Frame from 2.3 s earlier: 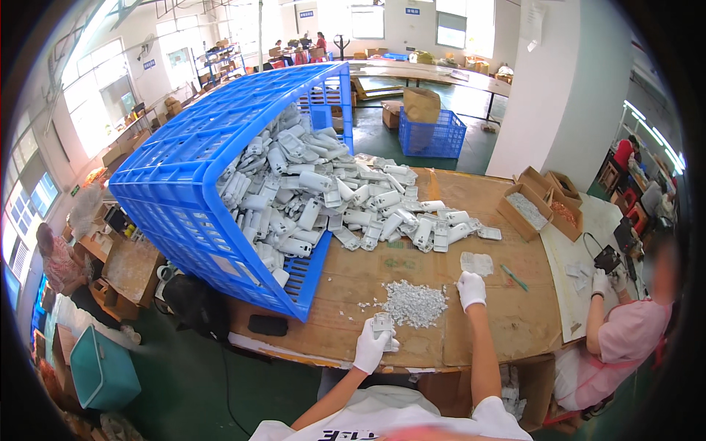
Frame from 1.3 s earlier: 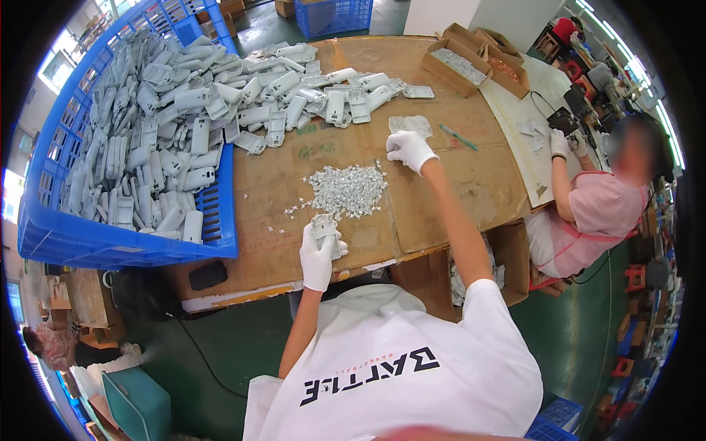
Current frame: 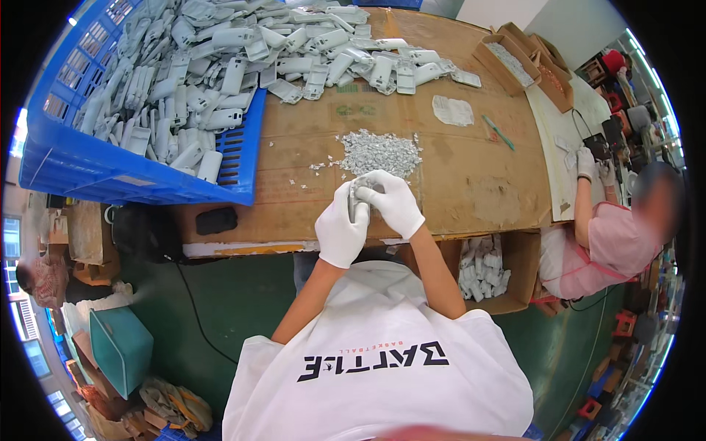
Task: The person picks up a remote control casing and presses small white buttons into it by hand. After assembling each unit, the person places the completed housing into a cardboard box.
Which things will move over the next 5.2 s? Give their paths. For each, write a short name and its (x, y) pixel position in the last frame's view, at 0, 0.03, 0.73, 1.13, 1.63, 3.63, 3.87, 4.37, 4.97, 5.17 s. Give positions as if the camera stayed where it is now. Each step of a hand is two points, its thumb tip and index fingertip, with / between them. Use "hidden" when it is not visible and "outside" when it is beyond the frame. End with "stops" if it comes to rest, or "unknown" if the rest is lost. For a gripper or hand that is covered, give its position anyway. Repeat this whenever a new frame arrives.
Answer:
white remote control casing: (356, 200) (358, 200) (365, 206) (364, 212) (363, 212) (549, 146) (543, 138) stops
white remote control casing: (406, 77) (406, 77) (406, 77) (406, 77) (406, 77) (415, 77) (394, 86) (336, 118) (318, 197) (335, 195)
left hand: (358, 199)/(351, 180) (359, 201)/(352, 182) (360, 205)/(357, 194) (358, 210)/(356, 203) (357, 213)/(356, 204) (416, 80)/(409, 66) (395, 70)/(391, 67) (327, 95)/(338, 94) (318, 183)/(311, 166) (331, 189)/(329, 177)
right hand: (359, 191)/(358, 187) (361, 190)/(360, 185) (369, 202)/(365, 176) (368, 209)/(360, 191) (366, 209)/(356, 196) (536, 140)/(539, 134) (512, 136)/(517, 128) (412, 155)/(413, 155) (425, 154)/(424, 154) (434, 152)/(434, 151)

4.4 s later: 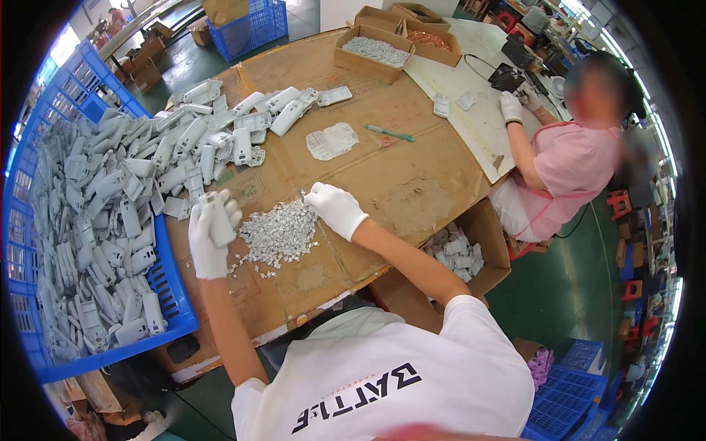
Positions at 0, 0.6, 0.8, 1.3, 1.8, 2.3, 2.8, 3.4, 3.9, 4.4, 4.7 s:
white remote control casing: (219, 220) (247, 295) (259, 287) (265, 298) (253, 296) (257, 288) (268, 286) (267, 278) (269, 283) (287, 270) (318, 246)
left hand: (201, 204)/(212, 195) (241, 280)/(230, 265) (256, 279)/(250, 267) (271, 290)/(256, 270) (263, 291)/(248, 275) (269, 282)/(253, 270) (271, 279)/(266, 275) (271, 275)/(257, 265) (276, 282)/(263, 274) (295, 268)/(282, 260) (319, 249)/(308, 236)
right hand: (312, 206)/(314, 206) (325, 197)/(325, 197) (330, 193)/(330, 192) (277, 271)/(268, 272) (265, 278)/(261, 275) (265, 267)/(263, 262) (278, 269)/(272, 266) (275, 262)/(270, 261) (276, 271)/(269, 269) (293, 255)/(291, 256) (318, 237)/(318, 238)

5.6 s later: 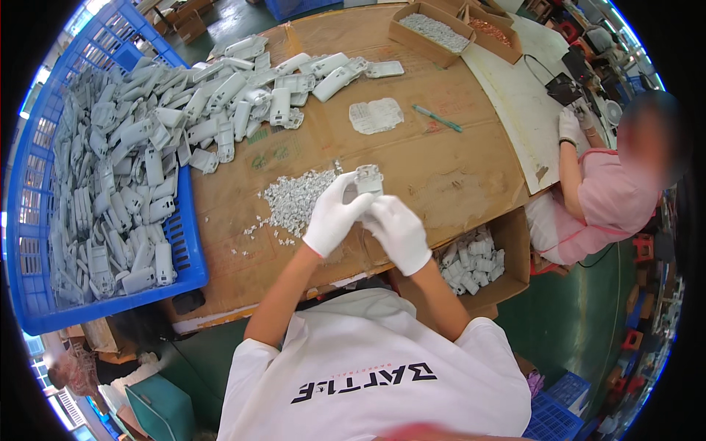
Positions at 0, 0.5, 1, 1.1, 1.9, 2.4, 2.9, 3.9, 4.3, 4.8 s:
white remote control casing: (370, 187) (511, 108) (507, 112) stops
white remote control casing: (332, 84) (311, 109) (287, 140) (268, 197) (279, 262) (265, 256) (271, 256) (274, 263) stops
left hand: (364, 193)/(357, 175) (344, 83)/(339, 76) (281, 137)/(279, 123) (269, 185)/(262, 162) (282, 257)/(261, 234) (280, 247)/(265, 233) (280, 256)/(267, 236) (276, 257)/(270, 246) (282, 258)/(271, 242) (285, 259)/(272, 243)
right hand: (371, 220)/(374, 207) (503, 116)/(506, 112) (348, 172)/(347, 165) (345, 169)/(345, 164) (354, 161)/(356, 158) (279, 246)/(274, 242) (282, 244)/(277, 232) (286, 252)/(274, 245) stops

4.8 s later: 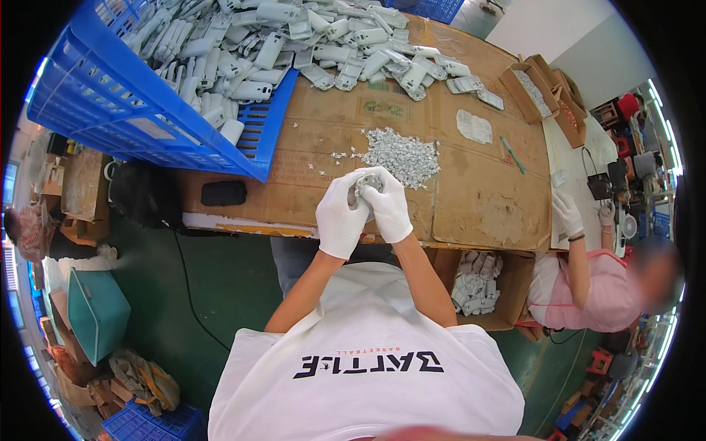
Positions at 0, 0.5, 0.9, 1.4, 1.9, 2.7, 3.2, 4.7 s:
white remote control casing: (366, 191) (371, 190) (399, 177) (556, 183) (560, 182) (560, 182) hidden hidden
white remote control casing: (413, 77) (413, 77) (413, 77) (409, 78) (406, 78) (355, 172) (363, 195) (370, 180)
left hand: (363, 196)/(361, 175) (365, 198)/(364, 177) (387, 178)/(384, 153) (418, 97)/(431, 85) (405, 82)/(410, 82) (348, 178)/(341, 149) (361, 165)/(365, 170) (365, 178)/(370, 162)
right hand: (364, 189)/(358, 177) (367, 191)/(362, 180) (393, 211)/(399, 194) (549, 183)/(552, 181) (438, 164)/(441, 155) (447, 141)/(449, 140) (369, 178)/(370, 172) (376, 179)/(370, 164)

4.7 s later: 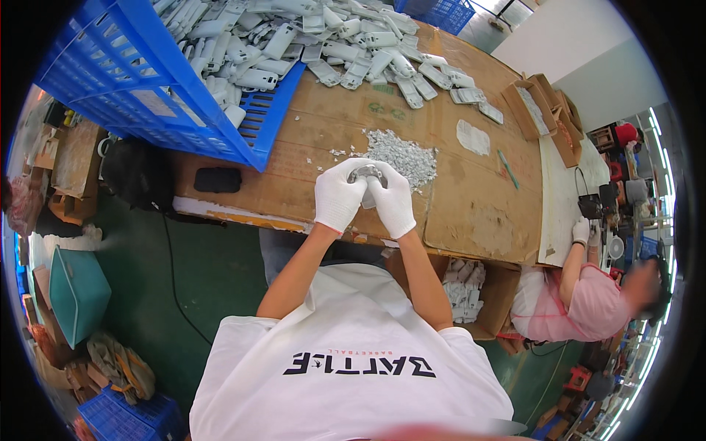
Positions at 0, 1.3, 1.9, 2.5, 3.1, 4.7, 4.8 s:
white remote control casing: (367, 180) (368, 177) (384, 176) (432, 181) hidden (552, 207) (552, 207)
white remote control casing: (491, 112) (491, 112) (491, 112) (491, 112) (491, 112) (366, 193) (365, 192)
left hand: (362, 178)/(368, 162) (361, 185)/(369, 163) (371, 189)/(381, 165) (402, 175)/(404, 145) (412, 126)/(419, 119) (371, 195)/(375, 184) (368, 193)/(373, 185)
right hand: (373, 180)/(368, 165) (368, 178)/(358, 161) (377, 182)/(369, 166) (423, 203)/(424, 203) (535, 181)/(541, 184) (431, 168)/(431, 165) (429, 168)/(429, 165)

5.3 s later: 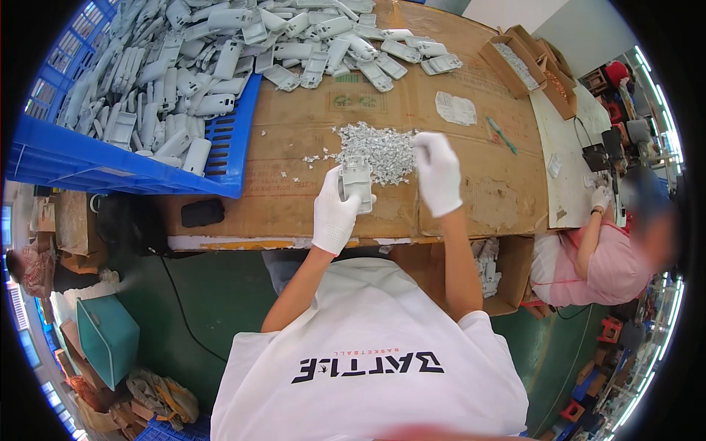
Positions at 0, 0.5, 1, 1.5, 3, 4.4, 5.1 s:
white remote control casing: (356, 183) (355, 186) (356, 184) (352, 191) (359, 192) (557, 162) (557, 162)
white remote control casing: (376, 76) (376, 76) (376, 76) (376, 76) (376, 76) (375, 73) (352, 156)
left hand: (357, 193)/(353, 168) (352, 190)/(343, 171) (358, 193)/(348, 170) (349, 189)/(341, 177) (358, 200)/(351, 180) (374, 77)/(376, 69) (346, 165)/(326, 117)
right hand: (415, 151)/(416, 144) (359, 172)/(362, 163) (357, 178)/(356, 169) (356, 186)/(346, 169) (359, 190)/(357, 183) (454, 142)/(459, 133) (415, 123)/(417, 123)

